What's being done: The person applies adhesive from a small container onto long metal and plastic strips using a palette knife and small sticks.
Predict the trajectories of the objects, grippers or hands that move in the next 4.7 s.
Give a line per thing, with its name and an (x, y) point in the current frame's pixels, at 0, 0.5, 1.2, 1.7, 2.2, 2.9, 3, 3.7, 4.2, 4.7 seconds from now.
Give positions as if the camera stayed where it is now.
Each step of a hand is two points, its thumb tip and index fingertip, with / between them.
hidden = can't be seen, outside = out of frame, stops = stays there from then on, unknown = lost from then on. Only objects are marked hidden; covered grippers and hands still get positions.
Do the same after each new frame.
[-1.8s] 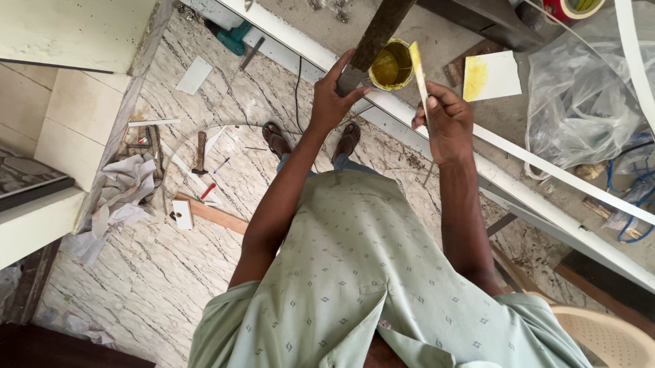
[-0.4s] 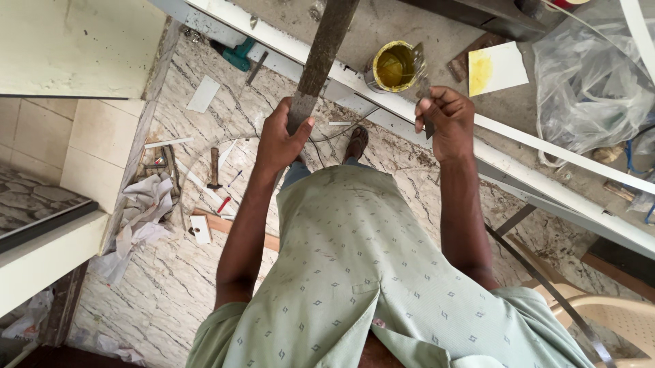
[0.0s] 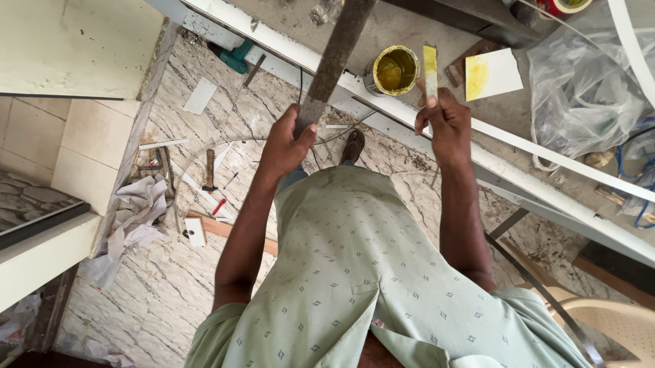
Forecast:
long dark edge-banding strip with white back: (329, 70) (335, 71) (338, 74) (350, 73) (350, 74) (360, 66) (351, 67) (321, 69) (321, 69) (325, 73)
short flat glue spreader with yellow tip: (431, 82) (444, 72) (589, 64) (578, 43) (392, 79) (389, 84) (381, 86) (362, 73) (362, 116) (355, 28)
left hand: (315, 126)/(311, 117) (317, 118)/(318, 122) (320, 117)/(324, 119) (327, 116)/(332, 118) (342, 96)/(350, 102) (336, 113)/(355, 103) (329, 127)/(343, 103) (314, 110)/(326, 107) (317, 116)/(328, 98) (318, 111)/(329, 101)
right hand: (429, 97)/(416, 107) (436, 96)/(434, 79) (574, 93)/(586, 76) (585, 67)/(574, 34) (420, 100)/(398, 84) (414, 100)/(393, 88) (409, 103)/(385, 89) (384, 98)/(373, 77) (381, 128)/(369, 118) (393, 52)/(369, 34)

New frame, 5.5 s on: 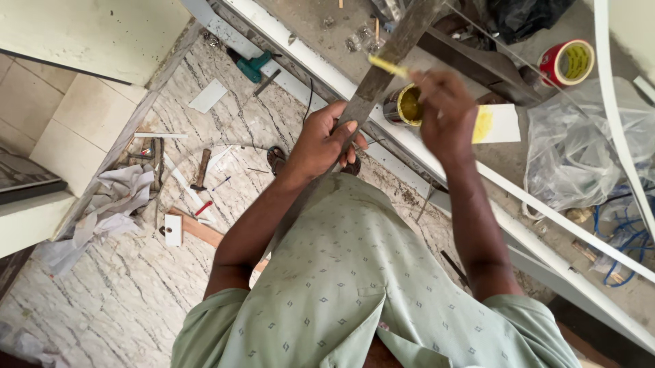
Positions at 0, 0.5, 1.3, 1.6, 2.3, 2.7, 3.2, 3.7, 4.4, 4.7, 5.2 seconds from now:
long dark edge-banding strip with white back: (369, 90) (373, 89) (374, 94) (366, 94) (375, 100) (363, 104) (355, 98) (357, 102) (343, 97) (349, 90) (347, 99)
short flat glue spreader with yellow tip: (399, 72) (406, 72) (406, 91) (383, 92) (387, 99) (376, 107) (359, 112) (361, 113) (347, 110) (337, 105) (350, 125)
left hand: (355, 122)/(365, 116) (358, 122)/(370, 114) (360, 121)/(369, 115) (358, 117)/(368, 115) (361, 129)/(369, 127) (343, 140)/(364, 119) (346, 125)/(357, 125) (344, 132)/(360, 121) (334, 132)/(348, 119) (342, 129)/(354, 121) (340, 127)/(351, 119)
right hand: (419, 86)/(405, 75) (434, 92)/(418, 81) (418, 96)/(406, 85) (407, 111)/(393, 99) (409, 119)/(395, 103) (397, 126)/(386, 108) (387, 121)/(369, 110) (386, 135)/(370, 119) (379, 124)/(361, 113) (376, 107)/(354, 99) (379, 140)/(363, 129)

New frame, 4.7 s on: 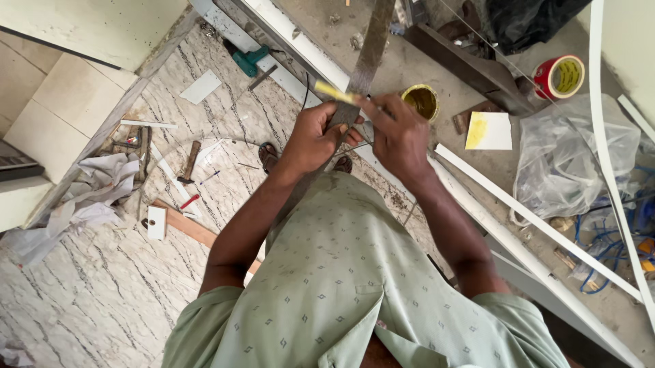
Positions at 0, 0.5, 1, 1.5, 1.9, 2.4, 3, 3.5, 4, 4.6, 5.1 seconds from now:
long dark edge-banding strip with white back: (358, 84) (356, 92) (329, 80) (335, 76) (334, 88) (329, 94) (379, 91) (400, 95) (412, 101) (408, 88) (405, 87)
short flat glue spreader with yellow tip: (346, 98) (358, 118) (520, 88) (482, 116) (451, 124) (427, 121) (431, 113) (424, 115) (447, 105) (448, 128) (447, 123)
left hand: (348, 123)/(361, 115) (347, 121)/(358, 113) (324, 117)/(330, 107) (329, 113)/(335, 103) (331, 116)/(335, 109) (327, 123)/(331, 116) (393, 132)/(393, 93) (409, 138)/(404, 86) (410, 140)/(407, 92) (406, 134)/(402, 88) (405, 133)/(399, 86)
right hand: (384, 103)/(363, 93) (385, 136)/(371, 123) (510, 120)/(516, 113) (503, 133)/(500, 119) (468, 130)/(467, 128) (439, 125)/(431, 119) (443, 116)/(438, 112) (432, 127)/(423, 122) (469, 99)/(461, 92) (460, 141)/(464, 134) (457, 136)/(457, 126)

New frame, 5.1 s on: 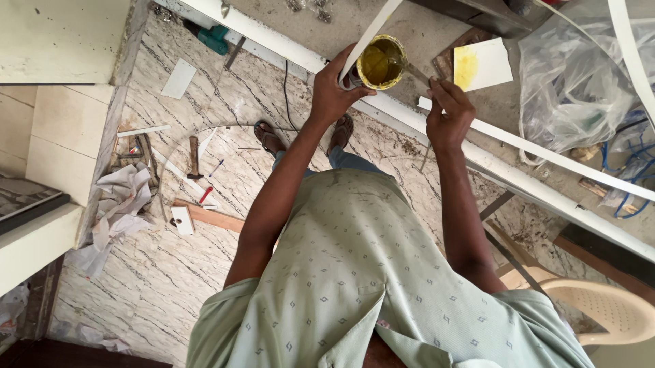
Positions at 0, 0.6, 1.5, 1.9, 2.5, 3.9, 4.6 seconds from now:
long dark edge-banding strip with white back: (363, 43) (367, 38) (368, 32) (368, 28) (367, 27) (312, 53) (268, 72)
short flat glue spreader with yellow tip: (419, 75) (423, 72) (418, 83) (425, 77) (414, 74) (451, 52) (379, 46)
left hand: (376, 96)/(357, 44) (374, 92)/(355, 43) (374, 91)/(354, 40) (373, 89)/(354, 40) (377, 86)/(355, 36) (302, 95)/(316, 76) (278, 110)/(275, 96)
right hand: (433, 87)/(430, 76) (432, 92)/(429, 78) (425, 93)/(409, 88) (437, 88)/(409, 92) (415, 96)/(408, 97) (451, 86)/(449, 57) (385, 80)/(380, 43)

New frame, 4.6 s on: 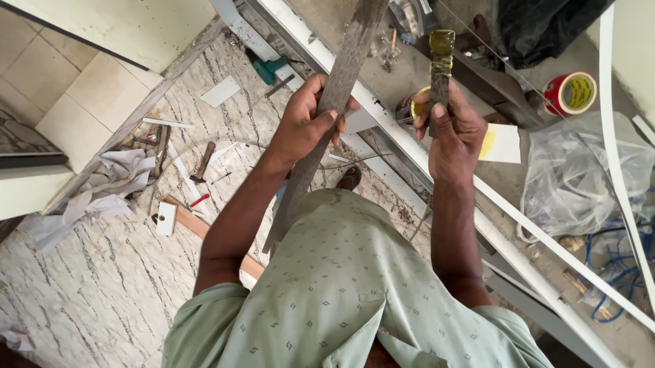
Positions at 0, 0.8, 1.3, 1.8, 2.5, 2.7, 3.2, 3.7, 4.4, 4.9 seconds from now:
long dark edge-banding strip with white back: (344, 74) (340, 84) (332, 88) (300, 80) (265, 92) (265, 97) (275, 97) (285, 93) (294, 92) (297, 87)
short flat glue spreader with yellow tip: (440, 80) (369, 61) (364, 90) (335, 73) (283, 65) (297, 48) (301, 3) outside (317, 59) (323, 66)
left hand: (340, 106)/(341, 94) (335, 111)/(344, 104) (331, 120)/(339, 97) (300, 106)/(308, 89) (274, 129)/(274, 103) (275, 129)/(276, 109) (282, 129)/(285, 112) (288, 128)/(286, 105) (298, 123)/(300, 106) (298, 123)/(305, 102)
right hand: (437, 107)/(441, 78) (389, 91)/(380, 68) (393, 115)/(370, 92) (365, 88)/(347, 76) (317, 71)/(290, 69) (324, 60)/(308, 66) (343, 12)/(311, 2) (336, 5)/(320, 7) (347, 57)/(323, 59) (349, 67)/(333, 67)

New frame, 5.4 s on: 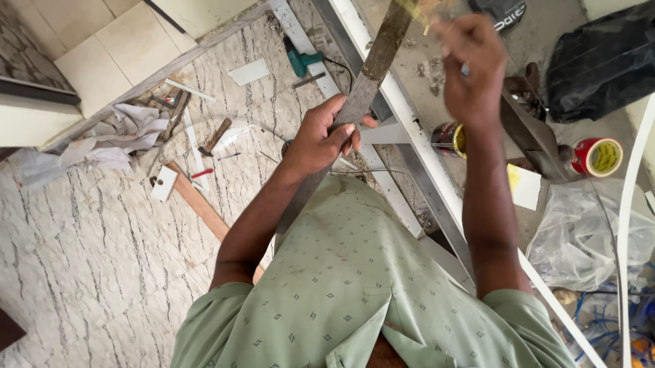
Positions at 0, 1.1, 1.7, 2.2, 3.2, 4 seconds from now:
long dark edge-banding strip with white back: (363, 90) (353, 95) (328, 95) (328, 99) (306, 108) (295, 122)
short flat glue spreader with yellow tip: (428, 19) (378, 90) (344, 66) (352, 83) (309, 54) (288, 120)
left hand: (350, 125)/(366, 106) (340, 134)/(360, 101) (323, 123)/(334, 113) (323, 138)/(333, 112) (309, 135)/(314, 124) (304, 138)/(304, 119)
right hand: (446, 44)/(429, 29) (409, 113)/(390, 91) (377, 84)/(350, 72) (382, 102)/(358, 83) (345, 69)/(314, 57) (323, 111)/(298, 113)

